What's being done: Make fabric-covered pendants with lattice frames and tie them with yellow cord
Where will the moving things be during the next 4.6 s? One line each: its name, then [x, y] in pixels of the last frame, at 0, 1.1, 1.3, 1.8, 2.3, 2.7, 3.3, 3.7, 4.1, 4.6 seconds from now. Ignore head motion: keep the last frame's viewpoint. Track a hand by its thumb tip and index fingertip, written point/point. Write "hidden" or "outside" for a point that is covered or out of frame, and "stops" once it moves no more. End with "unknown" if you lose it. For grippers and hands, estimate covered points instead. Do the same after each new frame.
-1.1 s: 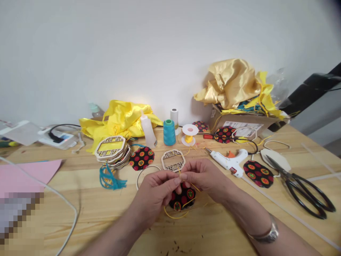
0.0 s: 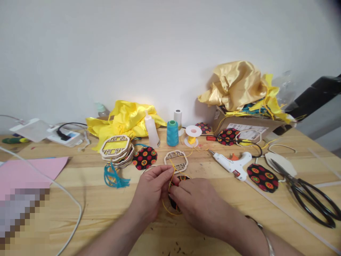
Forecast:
yellow cord piece: [173, 176] [183, 177] [183, 177] [181, 176] [181, 176] [186, 178] [182, 174] [182, 176] [182, 177] [178, 173]
left hand: [176, 168]/[175, 171] [185, 175]/[189, 174] [185, 176]/[189, 177] [184, 176]/[185, 180] [181, 173]/[182, 177] [186, 185]/[191, 189] [184, 177]/[186, 173] [184, 178]/[186, 182] [184, 178]/[186, 182] [179, 170]/[180, 173]
right hand: [177, 197]/[173, 199] [184, 169]/[186, 176] [183, 169]/[186, 176] [181, 174]/[184, 176] [188, 166]/[190, 172] [186, 164]/[188, 175] [182, 173]/[185, 180] [182, 174]/[185, 179] [181, 175]/[185, 181] [182, 175]/[183, 184]

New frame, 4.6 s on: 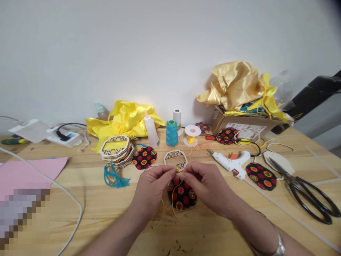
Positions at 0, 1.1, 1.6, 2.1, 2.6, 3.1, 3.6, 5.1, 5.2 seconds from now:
yellow cord piece: [177, 172] [182, 176] [182, 175] [182, 175] [184, 173] [185, 174] [182, 175] [178, 172] [178, 173]
left hand: [178, 169]/[179, 172] [185, 174]/[187, 177] [183, 176]/[185, 179] [184, 176]/[185, 181] [179, 178]/[182, 183] [187, 187]/[188, 193] [185, 175]/[184, 182] [178, 170]/[179, 172] [178, 170]/[178, 171]
right hand: [181, 174]/[183, 183] [183, 170]/[185, 176] [183, 169]/[184, 176] [184, 174]/[186, 179] [189, 165]/[190, 171] [182, 168]/[189, 175] [183, 174]/[185, 181] [182, 171]/[184, 181] [179, 178]/[179, 186]

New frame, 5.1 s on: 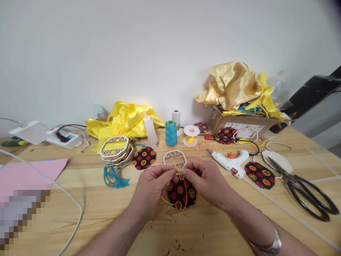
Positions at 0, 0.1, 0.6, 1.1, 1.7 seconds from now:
yellow cord piece: [177, 171] [177, 173] [176, 171] [180, 173] [184, 184]
left hand: [177, 169]/[178, 172] [177, 170]/[177, 171] [177, 168]/[175, 169] [184, 175]/[185, 176] [189, 183]/[191, 183]
right hand: [181, 171]/[183, 180] [178, 177]/[178, 186] [183, 173]/[182, 184] [179, 172]/[183, 175] [184, 173]/[187, 180]

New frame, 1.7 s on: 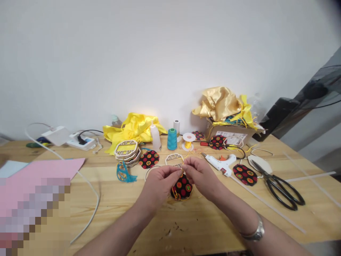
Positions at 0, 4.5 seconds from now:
yellow cord piece: [182, 173] [172, 180]
right hand: [182, 166]/[185, 171] [172, 178]/[175, 183]

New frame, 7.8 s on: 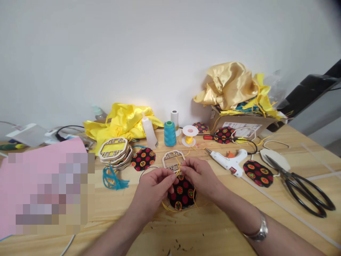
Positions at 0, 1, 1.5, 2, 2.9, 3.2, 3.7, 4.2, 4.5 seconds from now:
yellow cord piece: [178, 174] [182, 175] [181, 176] [180, 172] [180, 173] [178, 171] [175, 169] [171, 171] [175, 169]
left hand: [178, 175]/[177, 180] [175, 185]/[180, 180] unknown
right hand: [182, 167]/[183, 174] [180, 163]/[187, 171] [179, 166]/[184, 172] [179, 166]/[185, 173] [179, 169]/[182, 174] [177, 170]/[181, 176] [179, 168]/[182, 178] [171, 211]/[170, 209] [182, 163]/[180, 164]

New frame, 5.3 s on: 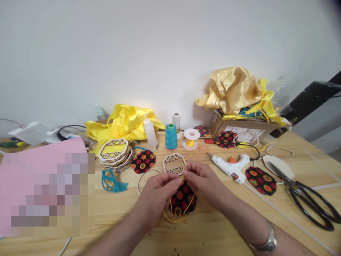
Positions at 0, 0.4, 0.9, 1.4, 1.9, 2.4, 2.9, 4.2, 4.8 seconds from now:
left hand: [184, 179]/[186, 182] [182, 178]/[183, 180] [181, 176]/[183, 177] [181, 190]/[191, 195] [182, 181]/[181, 177] [184, 179]/[184, 184] [183, 180]/[182, 184] [177, 173]/[177, 175] [185, 179]/[186, 183]
right hand: [181, 172]/[186, 178] [180, 174]/[183, 180] [185, 171]/[188, 179] [186, 168]/[189, 176] [183, 173]/[187, 179] [182, 177]/[184, 181] [180, 178]/[183, 182] [181, 169]/[181, 172] [181, 173]/[186, 180]

